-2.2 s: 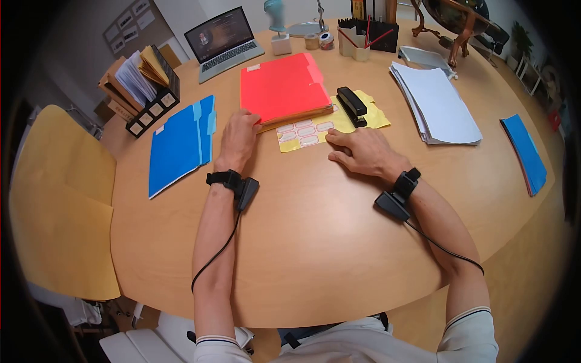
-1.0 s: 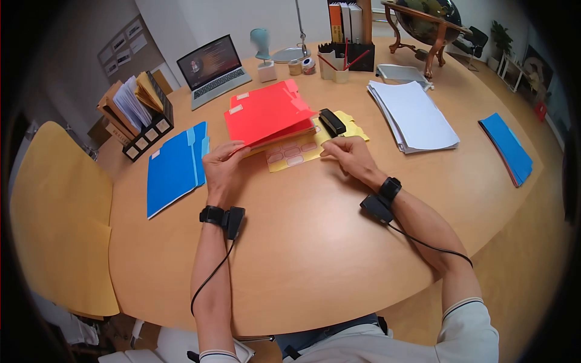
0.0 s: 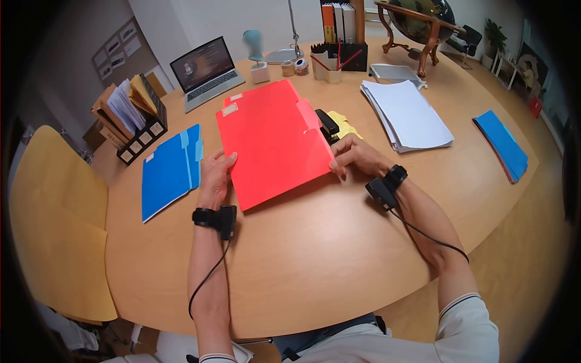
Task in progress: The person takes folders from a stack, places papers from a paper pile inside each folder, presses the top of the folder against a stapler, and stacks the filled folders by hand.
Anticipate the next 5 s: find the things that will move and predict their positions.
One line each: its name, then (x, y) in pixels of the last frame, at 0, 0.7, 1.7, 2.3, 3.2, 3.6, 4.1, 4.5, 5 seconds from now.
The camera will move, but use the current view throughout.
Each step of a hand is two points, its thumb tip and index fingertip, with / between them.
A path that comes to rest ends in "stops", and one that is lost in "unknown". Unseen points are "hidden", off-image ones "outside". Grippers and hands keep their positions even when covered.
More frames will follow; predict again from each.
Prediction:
red folder: (274, 145) (304, 193) (250, 221) (253, 221) (250, 225) (236, 234) (253, 225) (269, 215) (310, 205)
white sheet of paper: (409, 114) (409, 114) (409, 114) (408, 110) (311, 141) (278, 182) (303, 198) (311, 198) hidden
left hand: (235, 152)/(231, 148) (251, 145)/(243, 132) (209, 166)/(217, 169) (214, 192)/(222, 196) (193, 213)/(201, 214) (196, 272)/(205, 273) (209, 167)/(218, 169) (207, 149)/(233, 161) (263, 187)/(242, 174)
right hand: (333, 164)/(335, 167) (331, 148)/(321, 159) (347, 120)/(359, 132) (391, 121)/(401, 125) (323, 133)/(325, 130) (324, 173)/(322, 171) (331, 177)/(347, 175) (330, 183)/(351, 184) (334, 179)/(347, 179)

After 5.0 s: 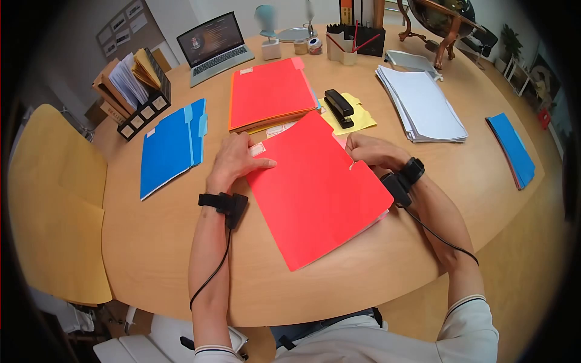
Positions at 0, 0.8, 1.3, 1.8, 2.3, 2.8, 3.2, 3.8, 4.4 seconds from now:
red folder: (318, 189) (329, 201) (333, 189) (329, 189) stops
left hand: (269, 166)/(248, 152) (285, 155)/(278, 148) (275, 139)/(271, 140) (272, 140)/(269, 139) (271, 139)/(269, 139) (271, 139)/(269, 139) (270, 138)/(268, 137) (269, 137)/(267, 132) (273, 139)/(272, 140)
right hand: (346, 164)/(360, 164) (351, 140)/(359, 142) (354, 131)/(360, 125) (351, 132)/(350, 118) (346, 119)/(342, 101) (350, 120)/(335, 105) (354, 122)/(338, 102) (346, 122)/(341, 111) (342, 135)/(357, 119)

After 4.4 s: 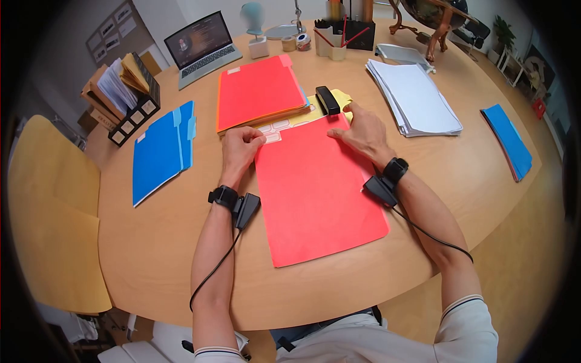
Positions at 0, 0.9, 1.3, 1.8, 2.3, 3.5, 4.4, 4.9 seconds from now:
red folder: (320, 188) (290, 121) (280, 89) (152, 142) (163, 153) stops
red folder: (260, 92) (260, 92) (260, 92) (260, 92) (260, 92) (244, 99) (303, 147) (304, 181)
left hand: (262, 139)/(260, 140) (198, 123)/(244, 122) (260, 132)/(278, 141) (168, 147)/(180, 141) (197, 127)/(205, 138) (206, 128)/(204, 128) (231, 126)/(236, 119) (240, 132)/(240, 136)
right hand: (332, 132)/(348, 115) (361, 101)/(359, 107) (363, 95)/(357, 96) (362, 94)/(352, 96) (359, 96)/(350, 98) (356, 100)/(349, 105) (351, 113)/(349, 121) (340, 147)/(330, 147)

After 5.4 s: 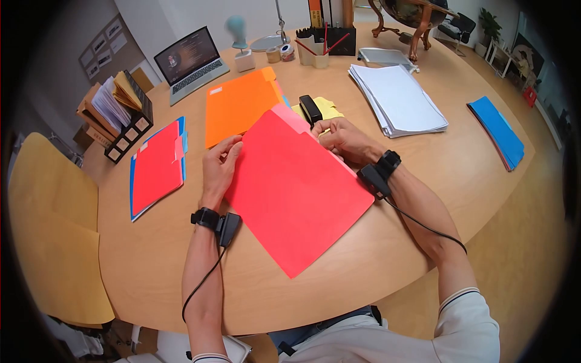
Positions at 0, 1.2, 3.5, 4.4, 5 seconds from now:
red folder: (295, 189) (307, 191) (247, 219) (244, 220) (241, 222)
white sheet of paper: (401, 99) (401, 99) (398, 92) (381, 71) (290, 149)
left hand: (239, 144)/(239, 140) (237, 139)/(248, 136) (204, 157)/(213, 163) (198, 163)/(208, 166) (183, 158)/(199, 169)
right hand: (315, 147)/(315, 142) (312, 149)/(302, 145) (390, 103)/(394, 109) (391, 81)/(392, 85) (315, 119)/(312, 126)

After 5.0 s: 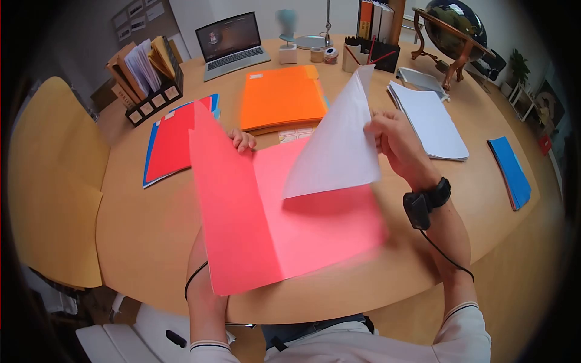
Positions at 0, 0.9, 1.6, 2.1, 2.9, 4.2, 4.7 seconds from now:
red folder: (266, 209) (260, 211) (277, 205) (282, 203) (328, 206) (337, 194) (336, 194)
white sheet of paper: (340, 145) (336, 162) (326, 198) (327, 201) (357, 261) (354, 254) (353, 254)
left hand: (219, 132)/(234, 147) (230, 121)/(240, 147) (232, 123)/(252, 141) (252, 116)/(261, 141) (288, 168)/(273, 154) (284, 142)/(280, 142) (286, 141)/(281, 136)
right hand: (368, 123)/(365, 128) (376, 111)/(362, 96) (330, 158)/(327, 150) (323, 158)/(322, 147) (346, 135)/(343, 141) (369, 135)/(366, 114) (366, 140)/(359, 121)

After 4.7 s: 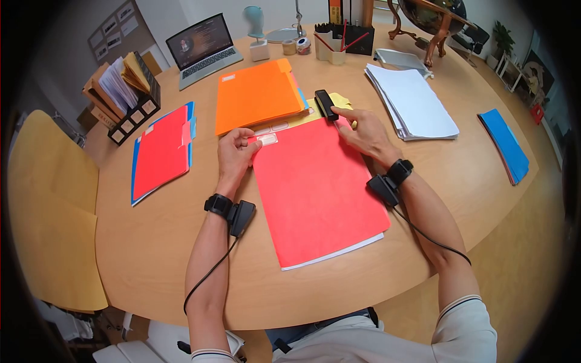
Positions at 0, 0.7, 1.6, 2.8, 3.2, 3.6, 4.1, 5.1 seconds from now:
red folder: (319, 190) (322, 197) (302, 149) (160, 148) stops
white sheet of paper: (340, 251) (345, 263) (290, 231) hidden hidden hidden hidden hidden
orange folder: (259, 95) (259, 95) (259, 95) (259, 95) (259, 95) (259, 95) (253, 98) (244, 107)
left hand: (260, 141)/(255, 137) (261, 142)/(261, 144) (211, 126)/(248, 125) (161, 146)/(174, 149) (183, 136)/(195, 145) (228, 143)/(220, 130) (208, 131)/(209, 136) (210, 134)/(211, 128)
right hand: (344, 129)/(334, 110) (346, 129)/(348, 122) (366, 109)/(368, 112) (368, 98)/(358, 99) (365, 100)/(354, 102) (365, 101)/(353, 104) (364, 102)/(353, 106) (359, 105)/(350, 109)

